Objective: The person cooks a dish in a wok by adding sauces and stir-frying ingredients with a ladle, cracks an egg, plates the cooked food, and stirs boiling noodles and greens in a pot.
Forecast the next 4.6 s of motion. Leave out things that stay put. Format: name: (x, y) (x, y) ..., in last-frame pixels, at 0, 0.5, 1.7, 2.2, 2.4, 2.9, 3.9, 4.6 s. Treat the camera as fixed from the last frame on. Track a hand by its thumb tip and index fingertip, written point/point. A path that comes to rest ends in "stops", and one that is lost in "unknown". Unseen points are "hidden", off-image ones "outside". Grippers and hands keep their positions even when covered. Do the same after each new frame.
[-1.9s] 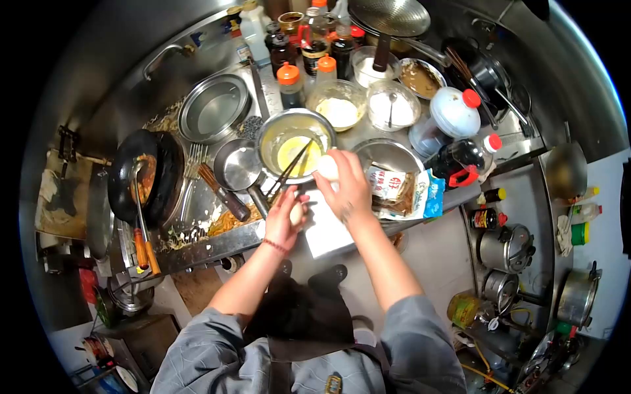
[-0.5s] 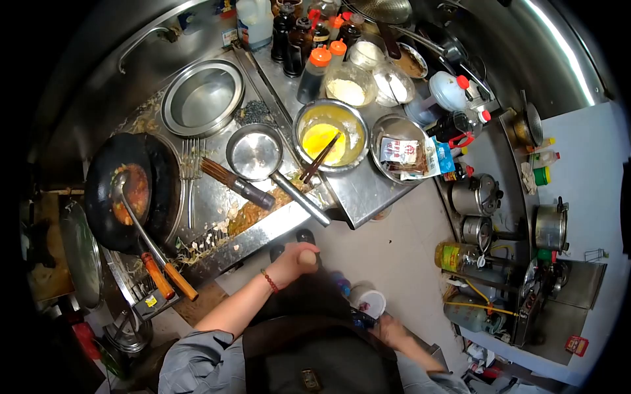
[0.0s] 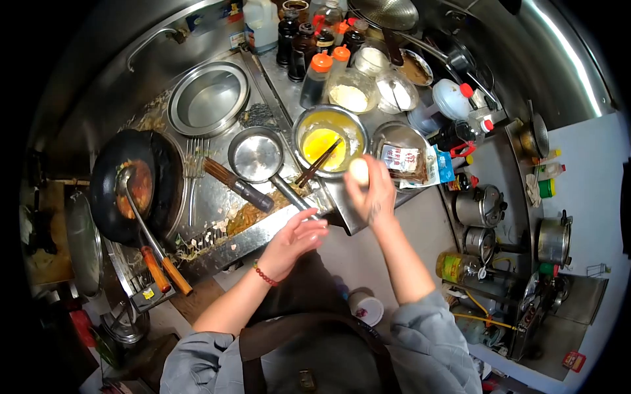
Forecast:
pale egg: (359, 171) (356, 125) hidden hidden hidden hidden hidden hidden
long metal ladle with wooden handle: (142, 227) (142, 227) (142, 227) (133, 209) (149, 228) (144, 214) (153, 222) (151, 236)
left hand: (314, 235)/(316, 214) (249, 274)/(253, 263) (240, 297)/(243, 289) (224, 343)/(223, 339) (232, 343)/(231, 338) (248, 341)/(243, 336) (207, 357)/(204, 353) (207, 358)/(203, 351)
right hand: (349, 176)/(364, 161) (345, 127)/(361, 116) (242, 284)/(240, 258) (147, 242)/(149, 240) (190, 253)/(192, 244) (172, 232)/(176, 237) (190, 257)/(190, 249) (166, 271)/(168, 268)

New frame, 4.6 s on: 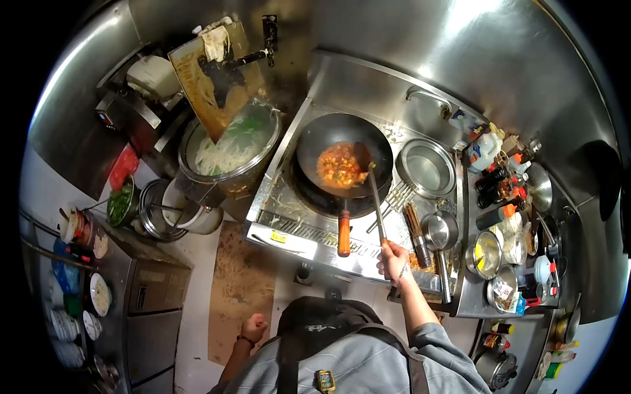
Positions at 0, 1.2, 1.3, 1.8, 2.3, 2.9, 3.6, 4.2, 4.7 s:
black wok with orange handle: (344, 156) (344, 156) (344, 156) (344, 156) (344, 156) (344, 156) (344, 156) (342, 158) (252, 194)
long metal ladle with wooden handle: (379, 215) (361, 207) (370, 198) (370, 194) (385, 206) (359, 206) (374, 207) (396, 188) (315, 196)
left hand: (268, 325)/(264, 317) (268, 329)/(266, 321) (267, 330)/(264, 322) (272, 349)/(266, 342) (265, 342)/(260, 335) (274, 341)/(269, 333) (286, 305)/(287, 309) (351, 228)/(350, 229) (268, 310)/(266, 308)
right hand: (383, 245)/(380, 245) (381, 245)/(378, 245) (385, 231)/(379, 234) (378, 222)/(374, 227) (388, 239)/(384, 240) (381, 246)/(378, 245) (398, 252)/(394, 247) (418, 243)/(414, 236) (377, 266)/(374, 249)

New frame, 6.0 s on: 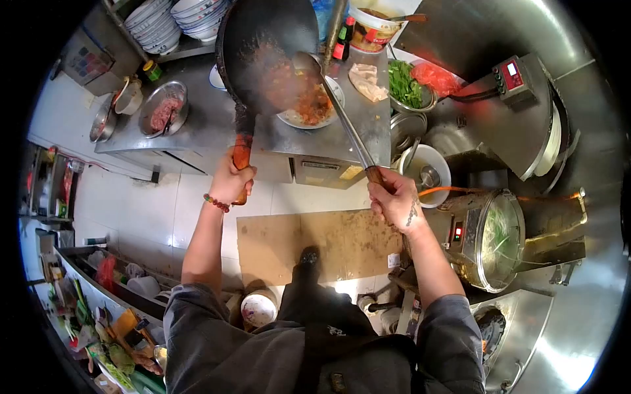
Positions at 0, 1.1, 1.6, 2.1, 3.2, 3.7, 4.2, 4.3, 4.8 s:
black wok with orange handle: (266, 54) (469, 271) (486, 351) (492, 345) stops
long metal ladle with wooden handle: (348, 128) (422, 308) (471, 374) hidden hidden hidden hidden hidden hidden
white plate of noodles: (314, 103) (314, 103) (314, 103) (314, 103) (123, 146) (43, 205) (34, 200) (32, 202) hidden
left hand: (255, 170)/(250, 158) (383, 360)/(388, 342) (471, 376)/(469, 375) (286, 138)/(283, 135) (110, 181)/(123, 165) (47, 226)/(50, 219) (34, 220)/(36, 215) (32, 217)/(34, 214) (55, 178)/(59, 171)
right hand: (372, 186)/(369, 180) (446, 387)/(443, 373) outside/(465, 393) (463, 332)/(471, 327) (160, 72)/(164, 80) (122, 132)/(126, 139) (106, 142)/(120, 142) (107, 143)/(120, 143) (129, 167)/(138, 176)

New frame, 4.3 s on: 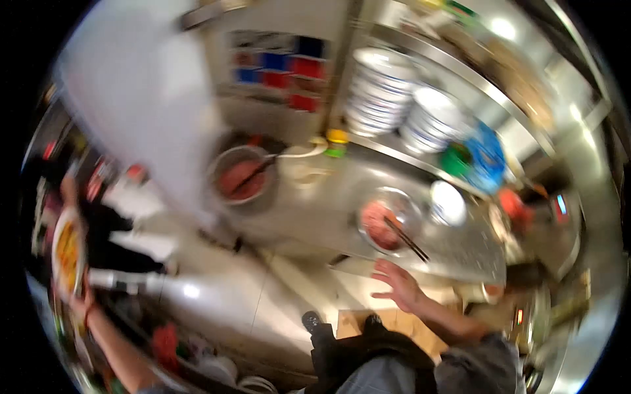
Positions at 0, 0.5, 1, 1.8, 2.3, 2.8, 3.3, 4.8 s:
left hand: (64, 274)/(65, 264) (148, 244)/(153, 229) (348, 236)/(351, 233) (527, 335)/(526, 334) (524, 385)/(520, 387) (524, 392)/(522, 393) (526, 392)/(523, 393) outside
right hand: (387, 267)/(379, 262) (406, 297)/(393, 302) (483, 351)/(469, 361) outside outside outside outside outside

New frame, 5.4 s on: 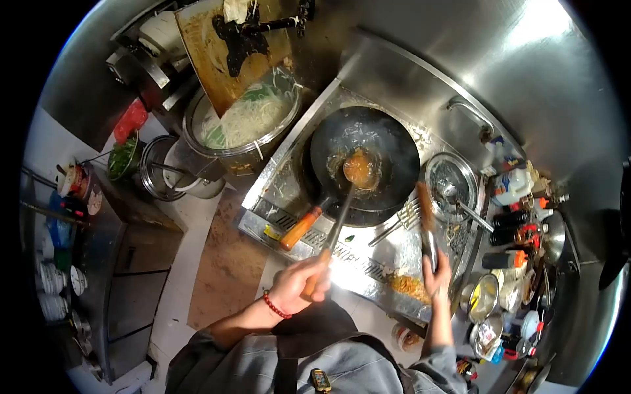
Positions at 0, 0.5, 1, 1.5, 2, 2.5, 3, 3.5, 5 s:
black wok with orange handle: (364, 159) (364, 159) (364, 159) (364, 159) (359, 160) (360, 159) (359, 158) (365, 163) (416, 183)
long metal ladle with wooden handle: (339, 222) (329, 197) (255, 206) (276, 217) (274, 206) stops
bamboo wok brush: (428, 227) (376, 183) (354, 187) (383, 202) (395, 160) (368, 149) (382, 109) (461, 255) (408, 249)
left hand: (321, 264)/(334, 261) (282, 246)/(290, 224) (227, 282)/(224, 253) (260, 270)/(265, 264) (297, 239)/(301, 236) (298, 237)/(302, 232) (298, 231)/(307, 228) (326, 256)/(328, 248) (329, 269)/(330, 252)
right hand: (424, 257)/(435, 248) (380, 193)/(387, 183) (361, 196)/(368, 187) (390, 199)/(395, 198) (387, 177)/(395, 171) (358, 170)/(367, 164) (408, 117)/(405, 112) (460, 281)/(470, 270) (345, 323)/(356, 305)

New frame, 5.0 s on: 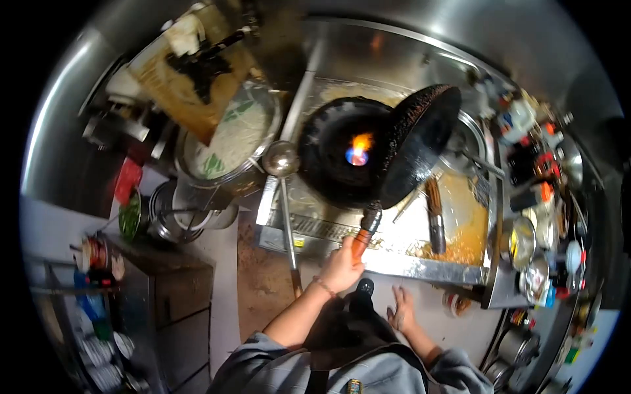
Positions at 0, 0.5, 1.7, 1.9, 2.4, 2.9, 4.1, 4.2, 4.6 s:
black wok with orange handle: (419, 146) (361, 144) (240, 111) stops
stained metal splash guard: (192, 77) (192, 77) (192, 77) (192, 77) (192, 77) (192, 77) (192, 77) (192, 77) (206, 53)
left hand: (359, 260)/(354, 242) (348, 233)/(343, 225) (174, 279)/(174, 272) (177, 282)/(176, 277) (181, 270)/(181, 265) (135, 211)/(133, 207) (92, 149)/(98, 148) (90, 151)/(95, 151) (126, 217)/(130, 217)
right hand: (391, 309)/(398, 287) (333, 316)/(329, 297) (259, 114)/(261, 104) (266, 101)/(267, 95) (279, 113)/(282, 109) (194, 214)/(201, 209) (132, 127)/(126, 114) (129, 80)/(117, 72) (207, 39)/(195, 26)

